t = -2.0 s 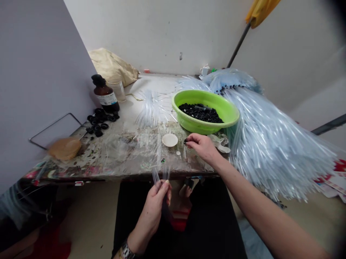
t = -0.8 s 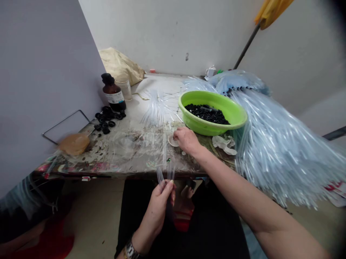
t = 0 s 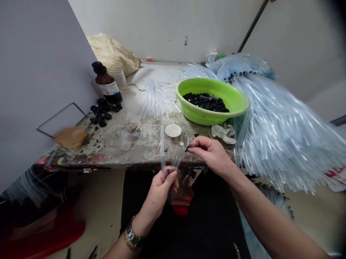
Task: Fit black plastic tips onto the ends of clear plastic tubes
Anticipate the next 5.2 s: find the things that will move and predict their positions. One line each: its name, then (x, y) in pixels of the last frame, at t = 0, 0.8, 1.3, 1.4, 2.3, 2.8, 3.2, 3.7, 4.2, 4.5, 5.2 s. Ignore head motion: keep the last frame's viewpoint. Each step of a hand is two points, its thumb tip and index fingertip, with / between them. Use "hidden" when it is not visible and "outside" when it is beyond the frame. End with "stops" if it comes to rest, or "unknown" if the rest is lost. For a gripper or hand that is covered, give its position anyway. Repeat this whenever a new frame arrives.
bundle of clear plastic tubes: (170, 168) (177, 172) (180, 176) (180, 176) (184, 181) (186, 184) (185, 186) (186, 186) (186, 183) (188, 185) (189, 185)
black plastic tip: (188, 148) (194, 159) (197, 163) (197, 164) (198, 172) (198, 180) (197, 184) (196, 187) hidden hidden hidden
left hand: (177, 172)/(178, 172) (183, 178)/(183, 178) (184, 180)/(184, 183) (185, 182)/(185, 184) (191, 185)/(190, 187) (193, 188)/(193, 189) (195, 188)/(195, 193) (196, 189)/(195, 195) (195, 189)/(196, 193) (198, 191)/(198, 196) (200, 193)/(199, 199)
right hand: (190, 149)/(192, 151) (196, 161)/(198, 165) (199, 165)/(203, 171) (199, 166)/(202, 172) (200, 174)/(203, 179) (202, 181)/(205, 186) (202, 185)/(204, 192) (200, 188)/(201, 195) (206, 183)/(202, 184) (204, 187)/(204, 192) (202, 190)/(205, 197)

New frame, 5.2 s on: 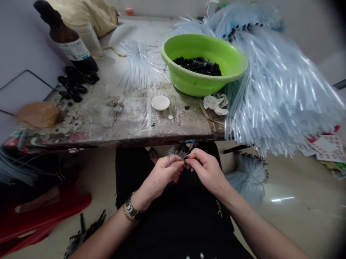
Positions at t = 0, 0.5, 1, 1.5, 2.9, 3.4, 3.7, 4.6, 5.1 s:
bundle of clear plastic tubes: (175, 156) (173, 153) (174, 158) (172, 157) (163, 153) (159, 153) stops
black plastic tip: hidden hidden hidden hidden (183, 99) (170, 95) (163, 98) (160, 101) (160, 95)
left hand: (185, 163)/(184, 168) (182, 159)/(180, 162) (184, 162)/(182, 163) (180, 163)/(176, 161) (169, 154)/(167, 155) (166, 153)/(164, 155) stops
right hand: (188, 160)/(190, 166) (191, 147)/(188, 145) (183, 154)/(185, 159) (185, 151)/(187, 157) (186, 102)/(183, 101) (172, 99)/(170, 98) (165, 99)/(162, 101) (161, 100)/(160, 105) (162, 97)/(162, 99)

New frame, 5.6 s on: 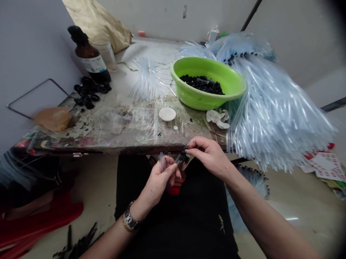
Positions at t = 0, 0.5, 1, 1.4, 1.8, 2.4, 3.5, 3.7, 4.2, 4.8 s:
bundle of clear plastic tubes: (169, 162) (175, 164) (175, 165) (177, 167) (177, 168) (179, 168) (186, 167) (187, 165) (190, 157) (187, 149)
black plastic tip: (184, 148) (189, 153) (190, 155) (190, 159) (189, 165) (191, 169) hidden hidden hidden hidden
left hand: (176, 164)/(174, 167) (181, 167)/(179, 169) (182, 166)/(180, 170) (184, 169)/(183, 173) (184, 170)/(183, 176) (186, 171)/(184, 178) (196, 171)/(191, 181) (196, 169)/(193, 178) (200, 162)/(196, 171) (199, 153)/(193, 156)
right hand: (187, 149)/(190, 152) (191, 155)/(193, 158) (191, 157)/(194, 161) (192, 161)/(197, 166) (191, 165)/(195, 169) (194, 166)/(197, 170) (203, 167)/(208, 173) (203, 165)/(208, 171) (205, 158)/(209, 163) (197, 154)/(194, 149)

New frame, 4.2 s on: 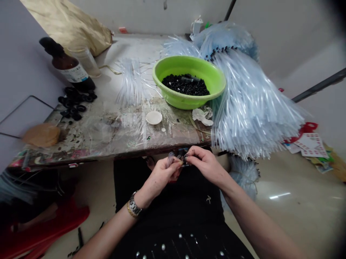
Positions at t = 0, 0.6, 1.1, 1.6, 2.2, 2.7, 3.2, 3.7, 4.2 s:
bundle of clear plastic tubes: (174, 159) (171, 152) (170, 152) (169, 150) (167, 149) (163, 151) (158, 147) stops
left hand: (183, 162)/(180, 170) (182, 154)/(178, 157) (182, 155)/(179, 156) (178, 153)/(173, 153) (174, 150)/(169, 152) (169, 149)/(164, 153) (162, 146)/(159, 150) stops
right hand: (187, 158)/(190, 162) (180, 155)/(178, 151) (176, 151)/(176, 151) (175, 147)/(178, 150) (178, 140)/(178, 141) (176, 118)/(177, 119) (179, 118)/(178, 119) (180, 119)/(179, 120) (182, 120)/(180, 122)

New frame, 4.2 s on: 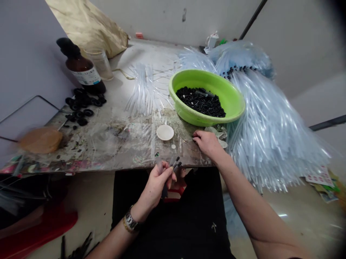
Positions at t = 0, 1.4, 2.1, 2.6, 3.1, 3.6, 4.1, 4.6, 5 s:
bundle of clear plastic tubes: (168, 169) (161, 170) (164, 173) (172, 176) (174, 177) (176, 176) (176, 176) (177, 178) (179, 180)
black plastic tip: (194, 136) (163, 134) (176, 155) (184, 163) (186, 165) (189, 166) (187, 168) (188, 172) (189, 175)
left hand: (173, 168)/(169, 171) (169, 169)/(165, 172) (171, 173)/(166, 176) (176, 177)/(173, 181) (177, 178)/(175, 180) (179, 178)/(181, 175) (181, 175)/(182, 177) (181, 177)/(181, 182) (180, 180)/(183, 184)
right hand: (195, 138)/(192, 139) (164, 133)/(165, 136) (179, 155)/(183, 159) (187, 163)/(190, 169) (188, 165)/(192, 170) (191, 166)/(194, 171) (190, 167)/(193, 173) (192, 171)/(194, 176) (192, 174)/(195, 179)

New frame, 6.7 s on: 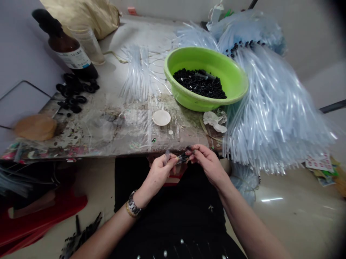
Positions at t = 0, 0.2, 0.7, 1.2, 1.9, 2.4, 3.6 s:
bundle of clear plastic tubes: (174, 158) (175, 159) (175, 160) (176, 158) (175, 159) (173, 158) (163, 155)
left hand: (179, 158)/(178, 165) (180, 160)/(179, 166) (182, 161)/(181, 167) (184, 159)/(182, 165) (188, 165)/(184, 171) (181, 164)/(180, 167) (174, 154)/(170, 158)
right hand: (192, 151)/(190, 152) (191, 153)/(191, 157) (186, 159)/(188, 161) (189, 155)/(188, 154) (180, 158)/(180, 161) (185, 156)/(182, 158) (208, 94)/(205, 95)

